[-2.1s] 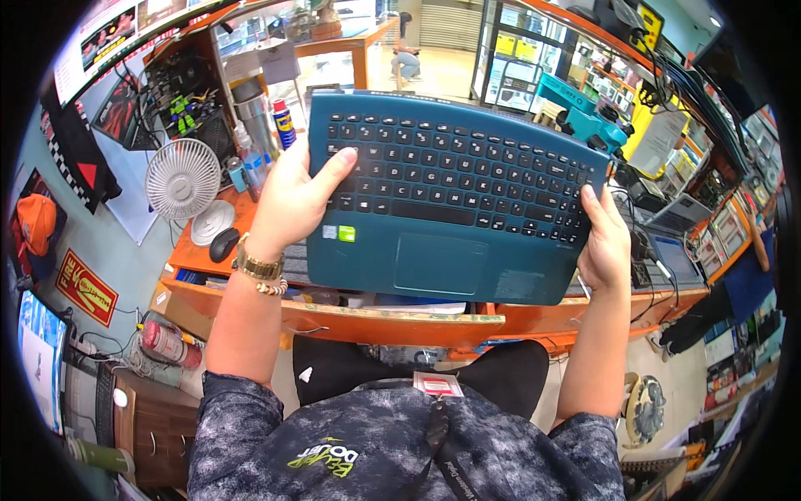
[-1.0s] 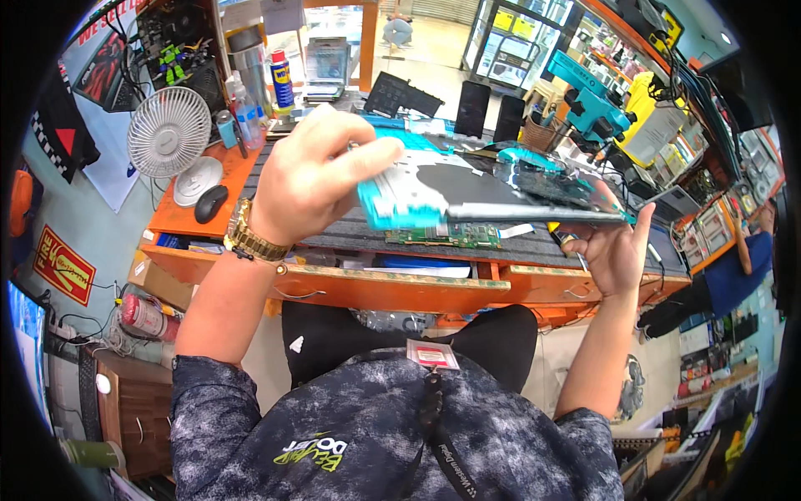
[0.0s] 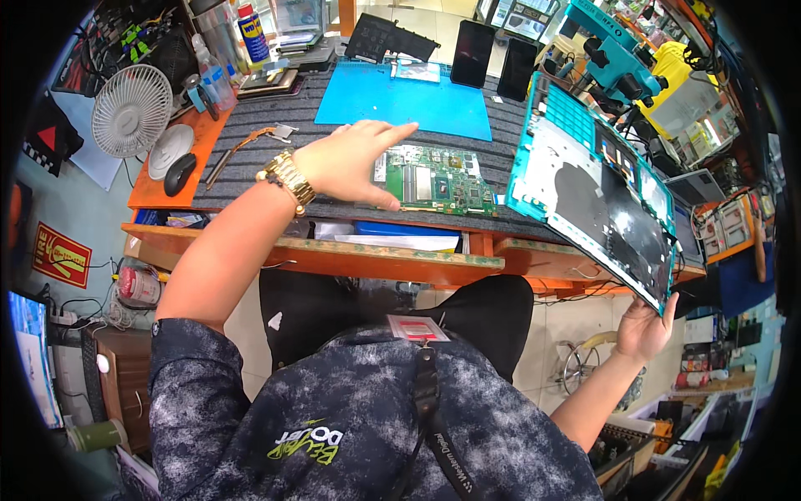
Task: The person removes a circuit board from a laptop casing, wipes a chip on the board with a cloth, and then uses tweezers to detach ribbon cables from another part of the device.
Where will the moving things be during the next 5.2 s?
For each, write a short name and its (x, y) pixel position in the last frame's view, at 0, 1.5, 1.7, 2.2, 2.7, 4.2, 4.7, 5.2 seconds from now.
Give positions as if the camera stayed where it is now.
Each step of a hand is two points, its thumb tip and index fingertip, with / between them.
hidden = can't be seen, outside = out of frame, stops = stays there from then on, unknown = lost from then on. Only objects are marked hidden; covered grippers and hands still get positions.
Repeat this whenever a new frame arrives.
teal laptop keyboard casing: (598, 194) (614, 221) (588, 221) (431, 197) (405, 198) (444, 190) stops
green circuit board: (433, 179) (410, 124) (390, 96) (340, 35) (355, 52) (482, 173) (443, 240) (426, 232)
left hand: (388, 207)/(416, 123) (339, 168)/(378, 76) (317, 145)/(352, 49) (274, 102)/outside (293, 123)/(305, 10) (323, 147)/(395, 33) (328, 248)/(463, 134) (313, 261)/(445, 138)
right hand: (676, 296)/(665, 272) (677, 328)/(671, 306) (667, 318)/(658, 295) (554, 246)/(527, 227) (541, 243)/(511, 232) (545, 161)/(490, 142) (492, 197)/(449, 185) (492, 126)/(435, 154)

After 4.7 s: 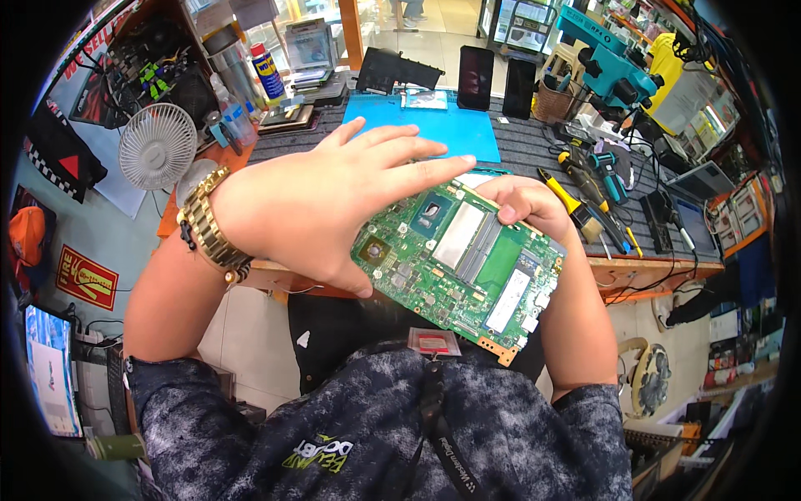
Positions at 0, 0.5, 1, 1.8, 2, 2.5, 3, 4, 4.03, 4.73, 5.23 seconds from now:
green circuit board: (456, 259) (437, 253) (376, 180) (438, 265) (439, 274) (446, 279) (452, 243) (464, 241) stops
left hand: (353, 272)/(465, 163) (339, 283)/(449, 168) (298, 241)/(348, 115) (379, 306)/(434, 217) (382, 313)/(436, 224) (386, 317)/(441, 233) (397, 284)/(444, 203) (412, 279)/(453, 210) stops
right hand: (500, 216)/(460, 208) (495, 149)/(445, 180) (552, 197)/(540, 198) (560, 209)/(550, 202) (560, 208)/(550, 201) (561, 209)/(550, 202) (560, 209)/(549, 202) (554, 209)/(544, 204) stops

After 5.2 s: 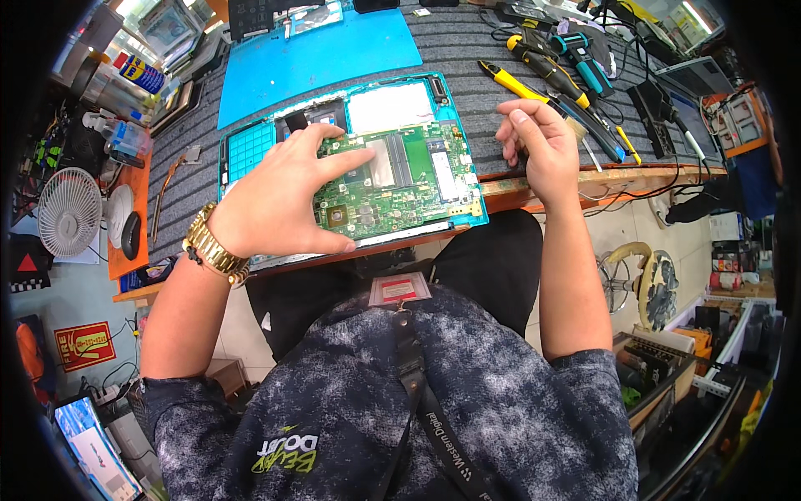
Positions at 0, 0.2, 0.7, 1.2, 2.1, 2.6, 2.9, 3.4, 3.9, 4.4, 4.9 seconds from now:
right hand: (512, 111)/(497, 108) (503, 115)/(492, 111) (468, 145)/(467, 123) (472, 148)/(464, 120) (472, 160)/(463, 122) (474, 160)/(462, 122) (476, 161)/(462, 124) stops

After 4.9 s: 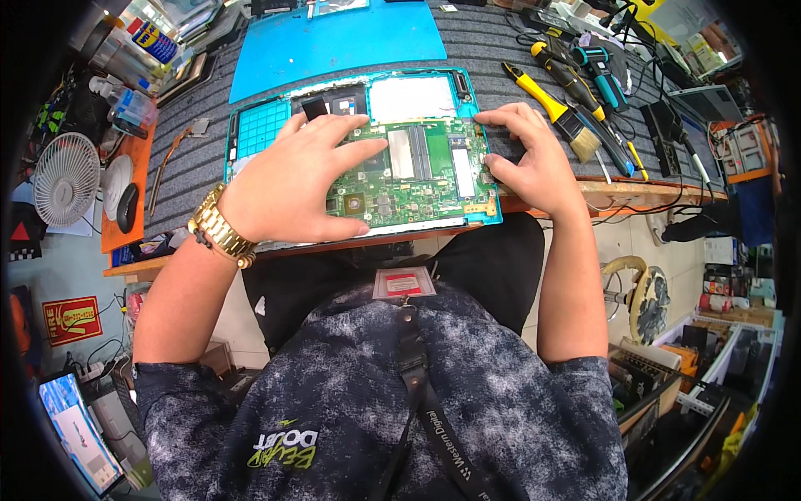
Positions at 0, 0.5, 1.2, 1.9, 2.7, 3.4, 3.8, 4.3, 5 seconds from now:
green circuit board: (407, 173) (407, 173) (404, 175) (393, 174) (390, 174) stops
right hand: (496, 160)/(482, 118) (496, 161)/(482, 119) (496, 162)/(484, 122) (504, 171)/(493, 128) (511, 176)/(498, 131) (508, 174)/(497, 129) stops

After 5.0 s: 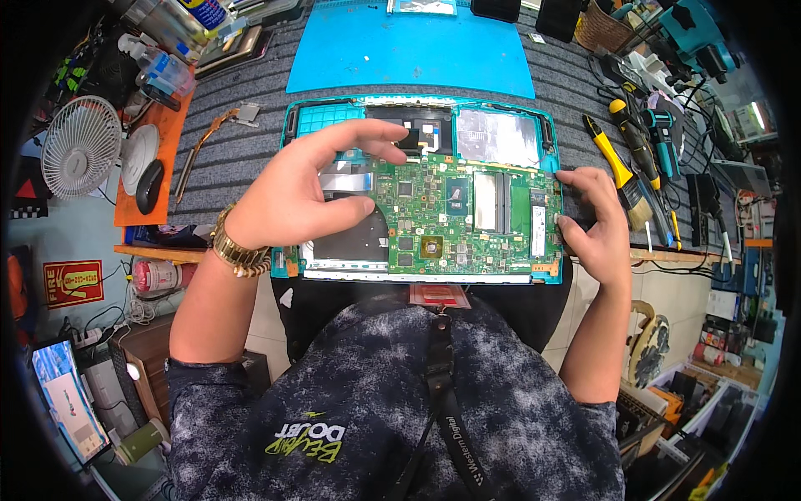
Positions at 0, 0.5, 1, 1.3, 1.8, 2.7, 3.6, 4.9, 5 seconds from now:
green circuit board: (466, 217) (469, 220) (470, 221) (473, 221) (474, 224) (476, 257) stops
purple and grey cloth: (665, 115) (665, 115) (665, 115) (665, 115) (665, 115) (665, 115) (665, 115) (666, 114) (690, 112)
left hand: (364, 205)/(402, 132) (346, 210)/(402, 137) (344, 221)/(417, 148) (351, 224)/(430, 161) (367, 230)/(421, 140) (315, 155)/(421, 113) (348, 152)/(440, 102) (455, 173)/(512, 127) (454, 140)/(529, 123)
right hand: (566, 225)/(564, 179) (564, 224)/(563, 179) (565, 224)/(564, 178) (565, 224)/(563, 179) (564, 223)/(562, 178) (556, 219)/(556, 177) (676, 229)/(684, 217) (674, 124)/(675, 129) (698, 129)/(693, 134)

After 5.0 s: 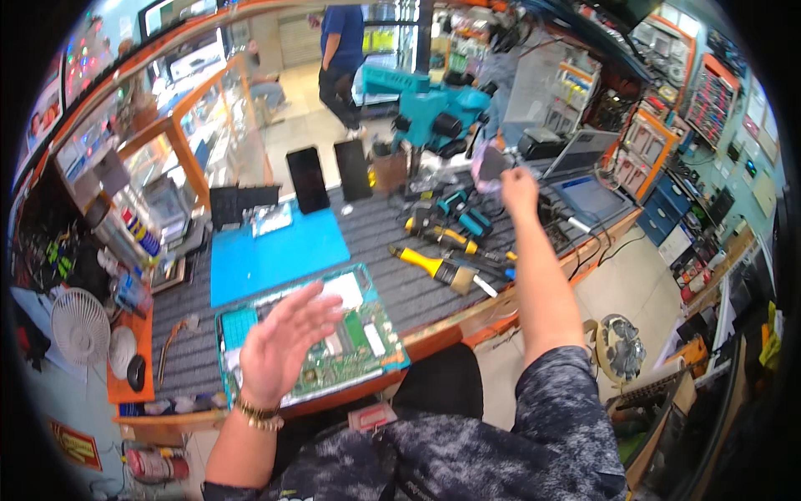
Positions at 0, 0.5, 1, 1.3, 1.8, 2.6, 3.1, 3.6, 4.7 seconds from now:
purple and grey cloth: (489, 165) (434, 284) (433, 297) (449, 304) (443, 305) (449, 326) (449, 328) (449, 329) (437, 368)
left hand: (269, 313)/(320, 284) (338, 282)/(421, 266) (361, 307)/(434, 298) (451, 350)/(458, 314) (445, 346)/(440, 326) (304, 320)/(397, 309) (290, 321)/(398, 304) (337, 353)/(415, 317) (419, 378)/(427, 358)
right hand: (504, 171)/(506, 178) (465, 297)/(472, 273) (452, 289)/(435, 289) (478, 298)/(469, 296) (473, 308)/(467, 301) (507, 301)/(464, 276) (511, 302)/(464, 277) (503, 303)/(456, 282) (465, 318)/(439, 326)

